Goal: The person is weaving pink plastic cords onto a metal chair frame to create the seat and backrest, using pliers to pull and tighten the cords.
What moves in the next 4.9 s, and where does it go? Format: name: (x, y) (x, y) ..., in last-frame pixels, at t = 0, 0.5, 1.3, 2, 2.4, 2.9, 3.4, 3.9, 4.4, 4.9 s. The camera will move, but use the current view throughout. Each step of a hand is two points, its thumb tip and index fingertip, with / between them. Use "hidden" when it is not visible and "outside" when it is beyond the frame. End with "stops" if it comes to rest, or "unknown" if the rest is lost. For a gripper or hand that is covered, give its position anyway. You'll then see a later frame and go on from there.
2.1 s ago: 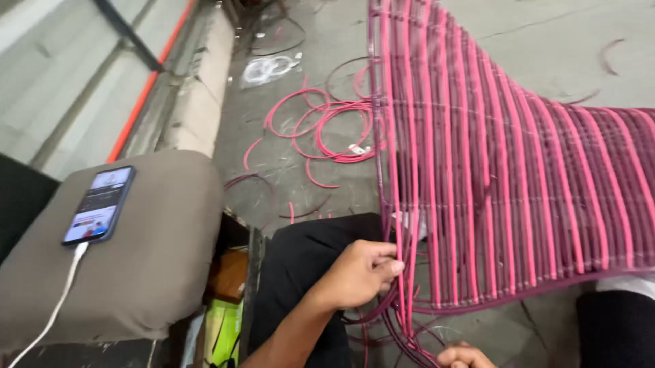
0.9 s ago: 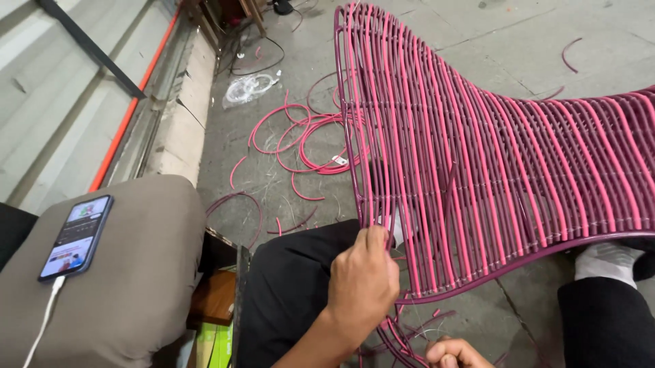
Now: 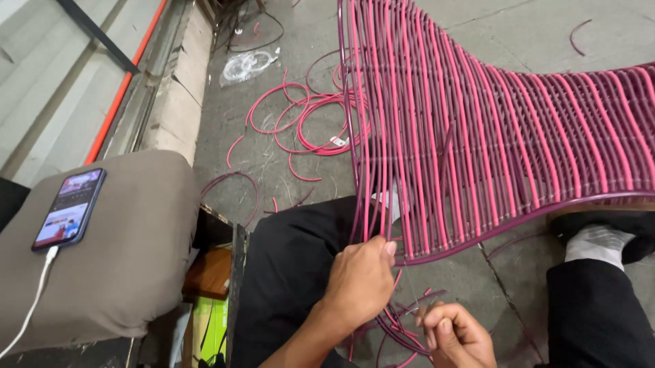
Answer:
pink and purple woven chair frame: (491, 148) (472, 147) (462, 146) (463, 146) (460, 153) (460, 162) (450, 162) (463, 154) (486, 162) (480, 158)
clear nylon binding line: (413, 291) (420, 297) (414, 288) (417, 310) (417, 313) (412, 311) (402, 291) (412, 311) hidden hidden
purple plastic cord: (390, 225) (397, 243) (393, 250) (398, 255) (398, 252) (388, 248) (373, 243) (399, 253) (390, 281) (373, 282)
left hand: (393, 243)/(386, 261) (404, 258)/(408, 280) (395, 271)/(406, 288) (399, 277)/(411, 300) (399, 269)/(413, 274) (389, 262)/(406, 282) (376, 257)/(378, 288) (404, 273)/(409, 287) (391, 299)/(395, 309) (371, 291)/(374, 301)
right hand: (443, 323)/(430, 322) (455, 323)/(439, 321) (462, 342)/(446, 341) (458, 356)/(443, 349) (443, 361)/(431, 357) (407, 359)/(403, 358) (390, 358)/(391, 358) (393, 367)/(395, 364) outside outside

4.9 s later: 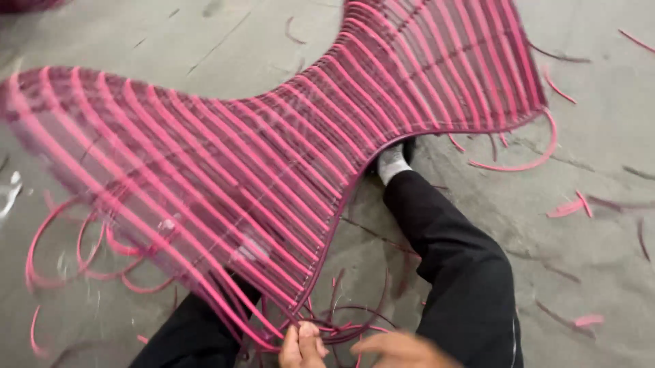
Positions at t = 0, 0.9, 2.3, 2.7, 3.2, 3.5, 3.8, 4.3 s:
pink and purple woven chair frame: (297, 148) (290, 149) (288, 171) (278, 175) (282, 185) (283, 189) (282, 190) (285, 171)
green-handled cutting pliers: hidden hidden hidden (319, 297) (299, 307) (300, 306) (302, 308) (324, 293)
purple plastic cord: (292, 315) (292, 302) (295, 320) (288, 311) (287, 311) (288, 313) (287, 314) (304, 321)
left hand: (295, 325)/(304, 330) (305, 312)/(318, 321) (305, 328)/(319, 331) (300, 323)/(316, 330) (300, 321)/(315, 329) (300, 323)/(315, 330) (299, 324)/(314, 331) (310, 328)/(323, 336)
right hand: outside/(383, 358) (339, 156)/(338, 155) (424, 249)/(413, 234) (346, 307)/(334, 286) (340, 308)/(310, 289) (346, 306)/(311, 284) (323, 323)/(310, 291) (329, 309)/(319, 288)

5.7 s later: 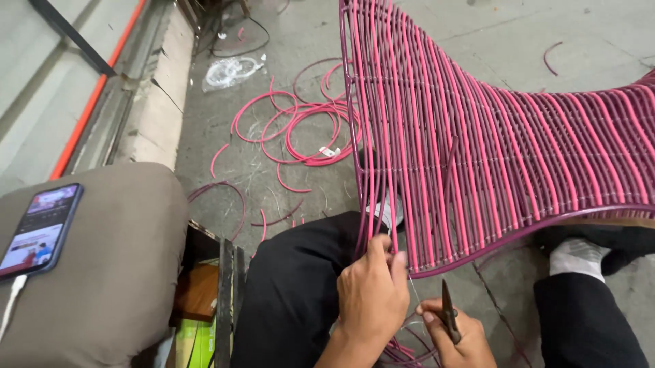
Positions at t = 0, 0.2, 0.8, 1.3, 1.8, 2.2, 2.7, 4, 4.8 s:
pink and purple woven chair frame: (491, 164) (499, 160) (502, 145) (473, 159) (473, 152) (475, 153) (475, 166) (462, 177) (457, 184)
green-handled cutting pliers: (449, 315) (455, 308) (462, 312) (462, 344) (461, 352) (463, 367) outside outside (413, 289)
clear nylon binding line: (414, 290) (420, 284) (427, 282) (413, 298) (408, 303) (411, 304) (423, 331) (403, 330) (405, 330)
pink plastic cord: (395, 235) (396, 218) (403, 228) (401, 264) (392, 259) (392, 253) (392, 254) (397, 281) (394, 282)
left hand: (403, 254)/(388, 247) (399, 235)/(392, 240) (408, 242)/(414, 269) (406, 280)/(416, 306) (395, 277)/(401, 292) (397, 271)/(407, 280) (404, 262)/(399, 273) (401, 296)/(415, 317) (397, 296)/(410, 321)
right hand: (428, 315)/(423, 310) (431, 309)/(426, 303) (436, 314)/(431, 308) (435, 344)/(427, 337) (433, 349)/(427, 343) (441, 364)/(435, 359) outside outside (427, 308)/(437, 287)

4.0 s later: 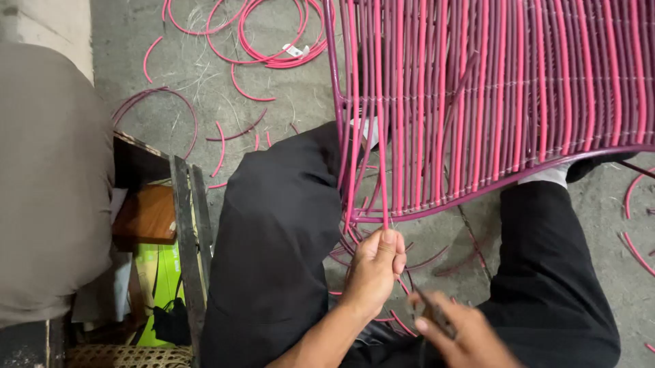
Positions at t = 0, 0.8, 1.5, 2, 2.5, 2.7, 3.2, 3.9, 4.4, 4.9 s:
pink and purple woven chair frame: (491, 92) (482, 102) (518, 63) (518, 63) (527, 62) (532, 59) (520, 61) (495, 68) (476, 76) (484, 74)
green-handled cutting pliers: (434, 312) (408, 226) (439, 211) (439, 224) (439, 229) (440, 232) (445, 244) (447, 256) (445, 271) (431, 284)
clear nylon binding line: (401, 278) (491, 341) (518, 342) (409, 219) (408, 219) (408, 219) (414, 223) (408, 210) (408, 226) (401, 233)
pink plastic cord: (386, 215) (383, 216) (407, 262) hidden hidden hidden hidden hidden hidden hidden
purple plastic cord: hidden hidden hidden hidden (392, 157) (394, 173) (391, 179) (395, 204) (365, 203) (380, 200)
left hand: (390, 231)/(403, 252) (386, 232)/(398, 255) (411, 271)/(410, 293) (393, 250)/(394, 245) (412, 174)/(390, 194) (402, 196)/(386, 206) (401, 194)/(400, 217) (404, 219)/(410, 228) (369, 217)/(378, 229) (382, 214)/(396, 225)
right hand: (419, 324)/(416, 299) (422, 247)/(435, 225) (421, 232)/(430, 224) (419, 233)/(413, 227) (420, 237)/(415, 231) (421, 237)/(416, 231) (427, 243)/(422, 237) (420, 258)/(416, 248) (418, 273)/(413, 267) (407, 282)/(404, 275)

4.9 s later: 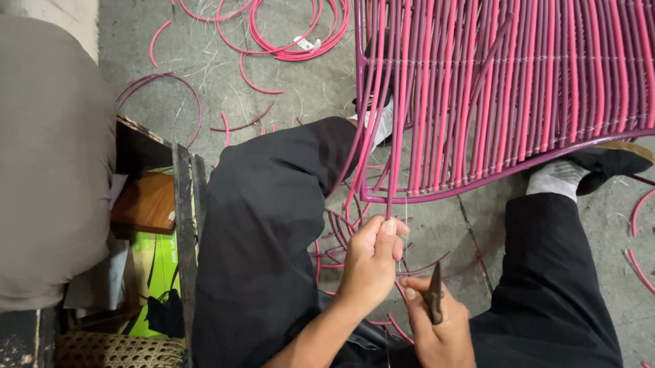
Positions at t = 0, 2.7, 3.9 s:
pink and purple woven chair frame: (507, 82) (563, 48) (572, 62)
clear nylon binding line: (406, 240) (433, 232) (422, 214)
purple plastic cord: (389, 206) (463, 298) hidden
left hand: (391, 222)/(404, 234) (440, 305)/(431, 297) (426, 178)/(442, 156)

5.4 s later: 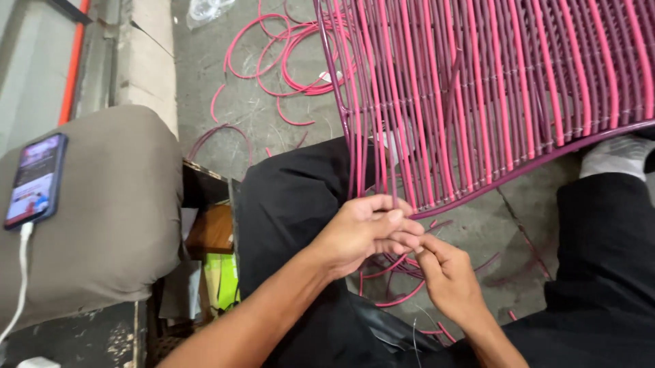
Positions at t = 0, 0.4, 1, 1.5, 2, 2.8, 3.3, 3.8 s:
pink and purple woven chair frame: (486, 87) (477, 96) (438, 114) (437, 106) (449, 123) (422, 133) (420, 132) (429, 124)
clear nylon binding line: (420, 240) (415, 233) (413, 309) (429, 301) (466, 326) (450, 271) (444, 261) (469, 307)
left hand: (399, 212)/(408, 217) (398, 205)/(406, 208) (379, 214)/(373, 217) (371, 212)/(368, 214) (368, 219)/(379, 212) (359, 223)/(368, 221) (362, 226)/(371, 224) (365, 233)/(379, 211)
right hand: (420, 249)/(406, 242) (419, 253)/(408, 253) (401, 221)/(394, 211) (374, 191)/(375, 205) (392, 271)/(388, 256) (382, 218)/(379, 209) (398, 218)/(383, 216) (389, 241)/(385, 236)

